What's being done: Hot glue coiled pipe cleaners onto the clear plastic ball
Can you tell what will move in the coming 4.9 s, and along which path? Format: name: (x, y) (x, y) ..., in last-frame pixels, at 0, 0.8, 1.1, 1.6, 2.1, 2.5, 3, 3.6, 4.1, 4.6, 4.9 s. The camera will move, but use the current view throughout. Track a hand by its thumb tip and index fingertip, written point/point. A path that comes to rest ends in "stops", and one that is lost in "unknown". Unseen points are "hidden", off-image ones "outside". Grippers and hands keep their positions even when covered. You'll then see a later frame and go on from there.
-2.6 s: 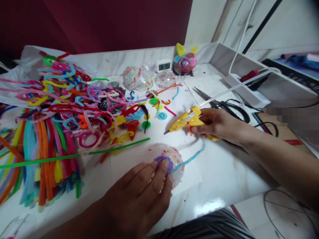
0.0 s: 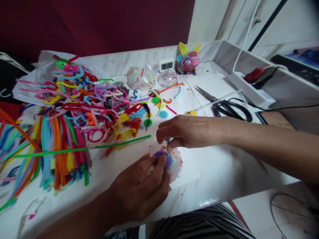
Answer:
clear plastic ball with purple coil: (167, 164) (165, 166) (162, 166) (165, 169) (163, 168) (163, 167) (163, 166) (165, 167) (163, 171) (165, 169) (164, 167)
light blue pipe cleaner: (169, 143) (169, 145) (169, 144) (180, 153) (179, 159) (180, 158) (176, 152) (175, 147) (173, 144) (174, 141) (175, 145)
left hand: (165, 184)/(169, 172) (161, 182)/(164, 176) (170, 185)/(149, 151) (160, 190)/(159, 146) (161, 168)/(168, 155) (161, 174)/(167, 170) (159, 175)/(166, 169) (157, 178)/(167, 172) (150, 170)/(157, 161) (165, 178)/(161, 161) (175, 180)/(151, 155)
right hand: (167, 149)/(161, 147) (166, 152)/(157, 149) (165, 152)/(158, 149) (175, 160)/(173, 155) (174, 163)/(173, 156) (173, 162)/(178, 161) (172, 157)/(174, 157) (170, 155)/(174, 155) (170, 159)/(172, 152) (169, 160)/(171, 149) (168, 160)/(167, 146)

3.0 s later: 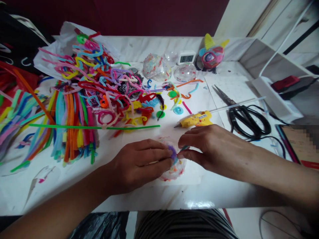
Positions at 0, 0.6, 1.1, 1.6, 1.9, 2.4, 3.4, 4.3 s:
light blue pipe cleaner: (184, 149) (184, 144) (183, 140) (185, 138) (185, 142) (189, 153) (182, 160) (185, 145)
left hand: (166, 168)/(173, 163) (162, 170)/(173, 167) (158, 162)/(167, 154) (170, 172)/(170, 155) (178, 176)/(159, 147) (169, 185)/(168, 148) (162, 185)/(173, 174) (163, 185)/(173, 173)
right hand: (180, 152)/(182, 154) (178, 151)/(181, 151) (177, 154)/(180, 148) (177, 155)/(179, 145) (176, 155)/(175, 141) (177, 163)/(182, 151) (191, 151)/(195, 155) (179, 157)/(181, 158)

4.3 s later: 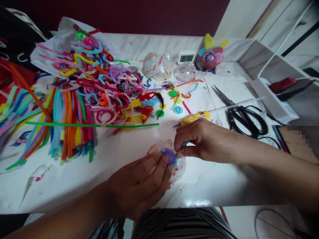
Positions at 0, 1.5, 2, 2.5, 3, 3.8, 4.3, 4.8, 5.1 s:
clear plastic ball with purple coil: (168, 162) (165, 168) (167, 166) (167, 166) (167, 165) (168, 167) (164, 166) (164, 170) (166, 170)
light blue pipe cleaner: (184, 144) (189, 155) (187, 158) (185, 154) (181, 148) (182, 145) (181, 144) (184, 157) (185, 157)
left hand: (161, 184)/(171, 172) (158, 189)/(164, 144) (165, 170)/(168, 158) (166, 168)/(171, 160) (166, 167)/(171, 160) (165, 169)/(173, 162) (170, 183)/(153, 150) (161, 194)/(165, 152) (166, 174)/(169, 162)
right hand: (177, 156)/(180, 157) (177, 166)/(182, 155) (174, 167)/(180, 156) (179, 162)/(178, 158) (176, 156)/(178, 158) (175, 156)/(177, 155) (174, 157)/(166, 143) (176, 166)/(175, 156) (176, 166)/(176, 158)

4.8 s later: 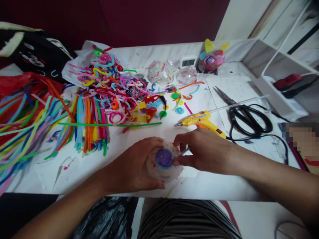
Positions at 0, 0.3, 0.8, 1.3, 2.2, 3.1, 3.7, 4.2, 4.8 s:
clear plastic ball with purple coil: (165, 162) (166, 161) (166, 159) (166, 156) (164, 156) (165, 156) (165, 156) (164, 156) (163, 152)
light blue pipe cleaner: (184, 151) (185, 152) (180, 163) (191, 173) stops
left hand: (163, 183)/(166, 147) (166, 165)/(169, 154) (168, 161)/(169, 157) (163, 159)/(169, 155) (166, 161)/(169, 155) (166, 163)/(170, 154) (166, 162)/(170, 154) (166, 162)/(168, 157) (165, 161)/(167, 159)
right hand: (176, 159)/(176, 152) (177, 159)/(176, 153) (182, 166)/(178, 162) (207, 130)/(208, 121) (186, 173)/(171, 157) (182, 164)/(174, 159) (173, 156)/(176, 158) (176, 160)/(177, 160) (173, 158)/(173, 162)

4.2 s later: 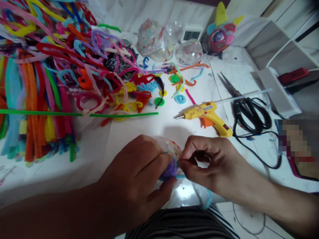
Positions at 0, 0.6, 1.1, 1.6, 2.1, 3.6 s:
yellow hot glue gun: (206, 112) (206, 112) (206, 112) (206, 112) (206, 112) (279, 154)
left hand: (170, 173)/(175, 166) (170, 173)/(174, 170) (168, 170)/(175, 162) (169, 170)/(178, 164) (168, 173)/(176, 160) (171, 175)/(181, 155)
right hand: (182, 167)/(186, 170) (179, 167)/(185, 177) (189, 177)/(180, 173) (190, 187)/(178, 170) (213, 166)/(205, 153) (267, 187)/(279, 155)

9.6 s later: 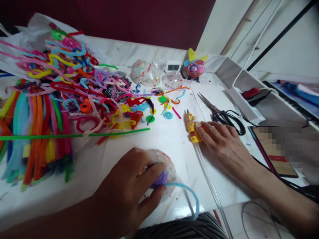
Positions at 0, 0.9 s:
right hand: (208, 141)/(196, 129) (170, 173)/(170, 174)

